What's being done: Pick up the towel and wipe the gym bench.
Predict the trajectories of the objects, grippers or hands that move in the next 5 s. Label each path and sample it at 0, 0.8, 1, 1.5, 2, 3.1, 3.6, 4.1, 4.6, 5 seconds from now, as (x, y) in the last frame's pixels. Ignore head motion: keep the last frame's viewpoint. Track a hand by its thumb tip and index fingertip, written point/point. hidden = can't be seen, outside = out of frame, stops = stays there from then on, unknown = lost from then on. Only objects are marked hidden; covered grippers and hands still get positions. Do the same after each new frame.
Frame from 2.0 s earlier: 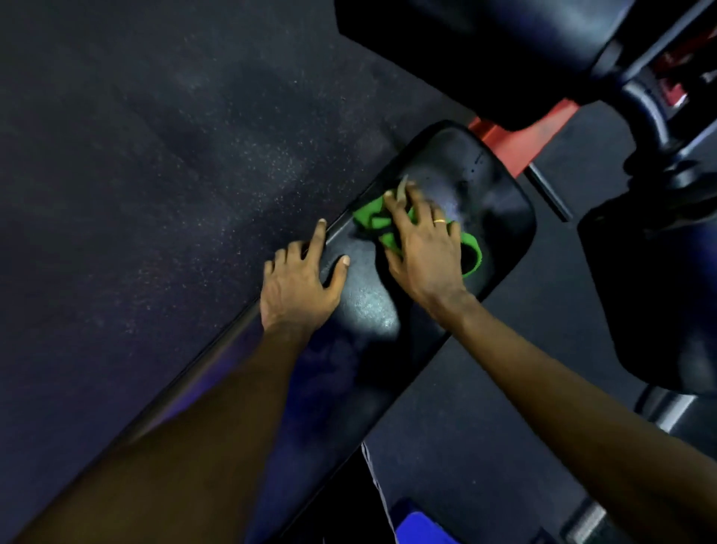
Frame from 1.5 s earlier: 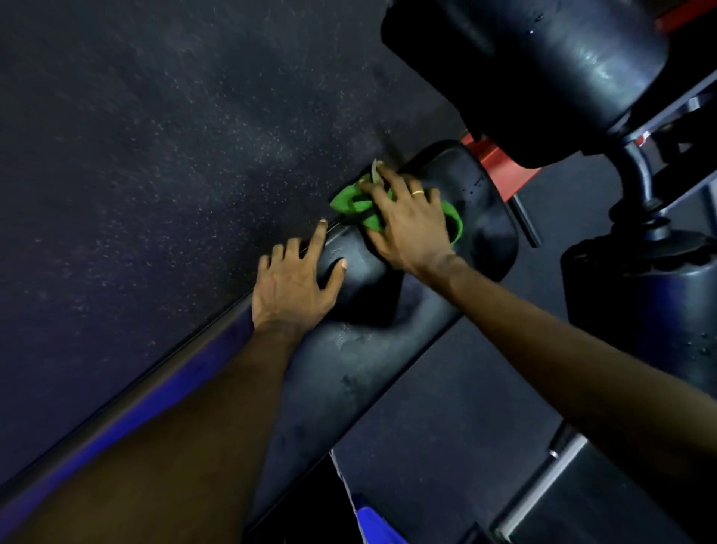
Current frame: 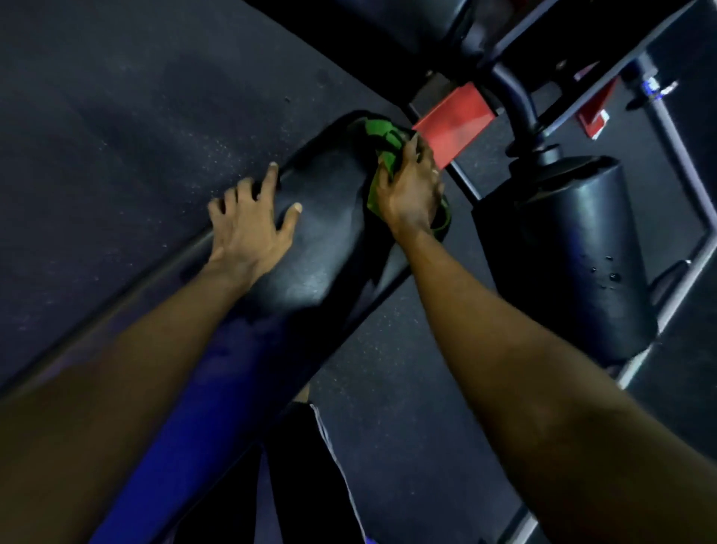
green towel with black trim: (392, 166) (410, 249) (417, 237) (404, 281) (669, 251) (628, 244) (645, 272) (638, 293) (650, 307) (627, 228)
left hand: (298, 208)/(269, 167) (337, 217)/(288, 149) (335, 221)/(288, 149) (336, 208)/(292, 153) (500, 208)/(491, 159) (537, 216)/(541, 156) (599, 196)/(536, 164) (502, 208)/(489, 216) (520, 188)/(512, 210) (563, 188)/(533, 203)
right hand: (388, 169)/(412, 144) (407, 244)/(439, 236) (416, 235)/(449, 232) (396, 280)/(423, 258) (637, 274)/(706, 212) (604, 230)/(636, 218) (628, 256)/(651, 238) (629, 275)/(646, 260) (635, 291)/(656, 271) (612, 218)/(640, 201)

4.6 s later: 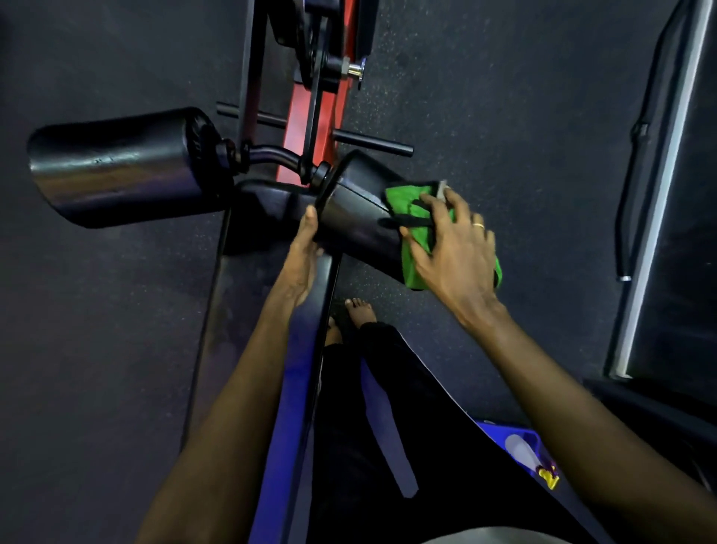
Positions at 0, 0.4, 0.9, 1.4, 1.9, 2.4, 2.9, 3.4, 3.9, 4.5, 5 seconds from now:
green towel with black trim: (428, 230) (374, 201) (431, 229) (420, 222) (397, 219) (426, 234) (394, 214) (398, 211) (269, 204) (118, 142) (135, 159)
left hand: (314, 211)/(331, 214) (319, 211)/(325, 216) (326, 228)/(313, 226) (329, 229)/(313, 211) (342, 236)/(311, 221) (337, 252)/(326, 222) (338, 239)/(317, 221) (344, 232)/(306, 215) (103, 209)/(75, 211) (79, 202)/(51, 184) (81, 213)/(102, 232)
right hand: (406, 232)/(427, 199) (353, 209)/(377, 174) (407, 229)/(431, 198) (399, 226)/(421, 193) (372, 236)/(404, 190) (407, 245)/(435, 208) (388, 231)/(409, 189) (378, 225)/(399, 187) (256, 216)/(250, 169) (109, 159)/(102, 120) (124, 174)/(124, 126)

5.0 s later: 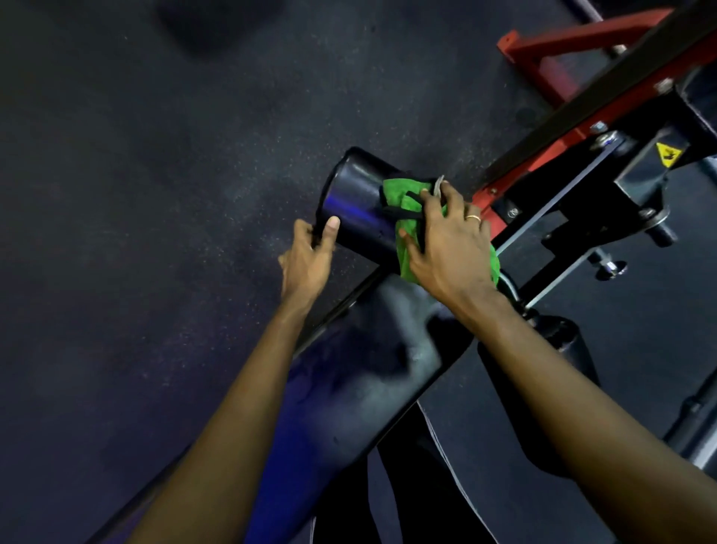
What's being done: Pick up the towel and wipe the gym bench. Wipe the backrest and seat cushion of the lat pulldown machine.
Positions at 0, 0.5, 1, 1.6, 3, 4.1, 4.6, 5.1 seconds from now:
green towel with black trim: (420, 222) (425, 222) (391, 198) (395, 191) (394, 190) (440, 197) (571, 200) hidden
left hand: (332, 222)/(321, 239) (339, 204)/(320, 214) (344, 250)/(326, 227) (343, 205)/(316, 201) (326, 206)/(317, 202) (271, 209)/(252, 187) outside unknown
right hand: (406, 228)/(430, 195) (418, 229)/(434, 192) (379, 218)/(389, 177) (385, 200)/(394, 162) (385, 205)/(392, 169) (424, 174)/(429, 149) (556, 126)/(571, 83) unknown

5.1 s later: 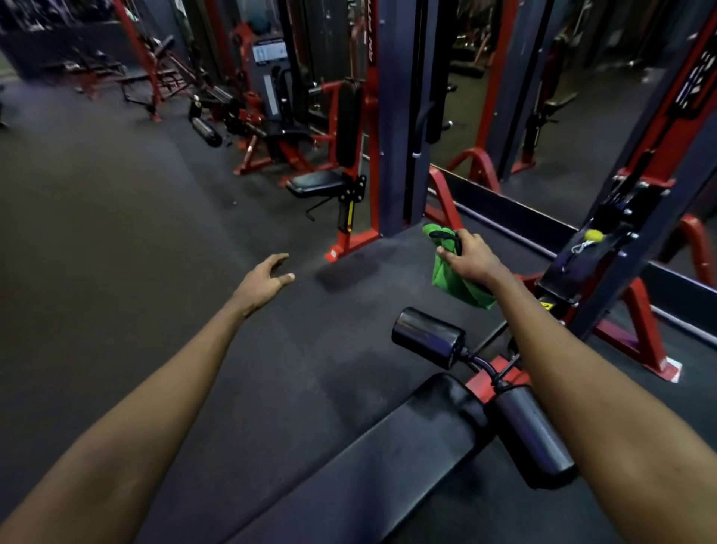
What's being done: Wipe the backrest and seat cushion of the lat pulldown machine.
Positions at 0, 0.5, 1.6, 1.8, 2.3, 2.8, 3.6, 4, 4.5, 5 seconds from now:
green towel with black trim: (456, 269) (421, 300) (223, 232) (208, 214) (226, 152) (255, 116) (310, 89) (332, 90) (348, 96) (346, 90)
left hand: (292, 279)/(287, 258) (215, 299)/(216, 268) (47, 234)/(57, 207) (52, 203)/(60, 177) (121, 147)/(126, 128) (178, 104)/(183, 91) (256, 78)/(261, 68) (289, 76)/(294, 69) (329, 84)/(336, 79) (343, 81)/(351, 77)
right hand: (438, 250)/(449, 245) (393, 274)/(412, 264) (191, 205)/(222, 200) (180, 192)/(210, 181) (208, 135)/(229, 126) (243, 100)/(258, 99) (303, 78)/(314, 78) (327, 79)/(338, 80) (347, 90)/(356, 90) (347, 90)/(353, 83)

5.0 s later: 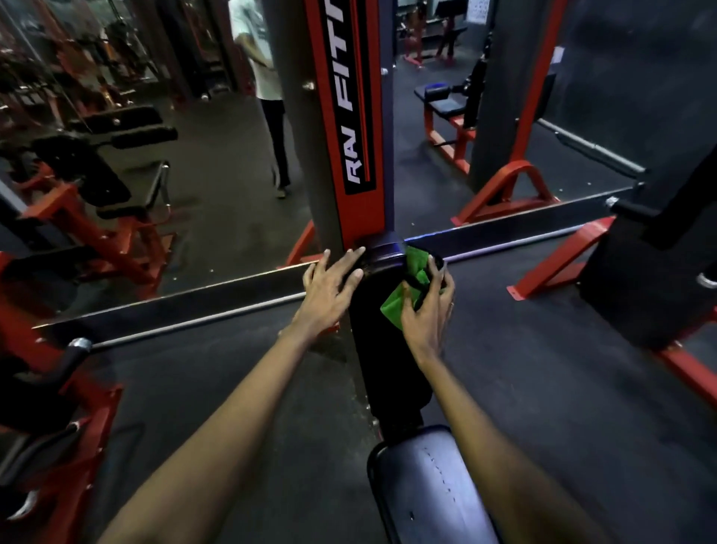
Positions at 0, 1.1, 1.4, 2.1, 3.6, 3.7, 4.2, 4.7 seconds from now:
green towel with black trim: (410, 287) (376, 268) (356, 268) (363, 293) (371, 303) (376, 327) (366, 344) (356, 354)
left hand: (359, 272)/(361, 249) (368, 248)/(386, 237) (366, 238)/(386, 243) (356, 233)/(379, 239) (370, 263)/(399, 248) (369, 264)/(399, 248) (369, 274)/(399, 249) (358, 284)/(384, 253)
right hand: (405, 285)/(431, 259) (373, 277)/(390, 251) (350, 279)/(368, 255) (378, 277)/(389, 284) (372, 299)/(402, 308) (380, 317)/(405, 330) (371, 341)/(389, 361) (365, 350)/(383, 367)

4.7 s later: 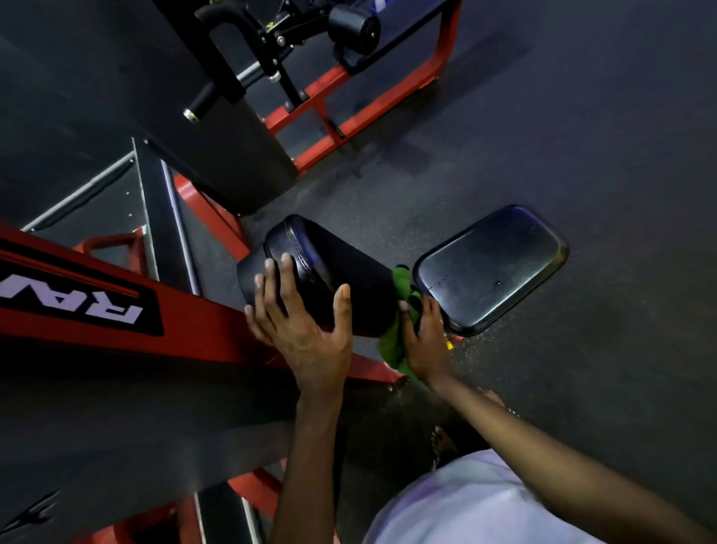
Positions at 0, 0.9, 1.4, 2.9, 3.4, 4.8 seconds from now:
green towel with black trim: (401, 321) (401, 338) (426, 328) (348, 245) (344, 245) (414, 295)
left hand: (340, 283)/(284, 258) (336, 276)/(284, 260) (334, 275)/(284, 262) (316, 256)/(276, 252) (305, 236)/(268, 241) (317, 238)/(272, 254)
right hand: (400, 301)/(406, 289) (404, 309)/(417, 302) (410, 296)/(412, 300) (340, 244)/(324, 215) (334, 238)/(321, 224) (397, 276)/(404, 287)

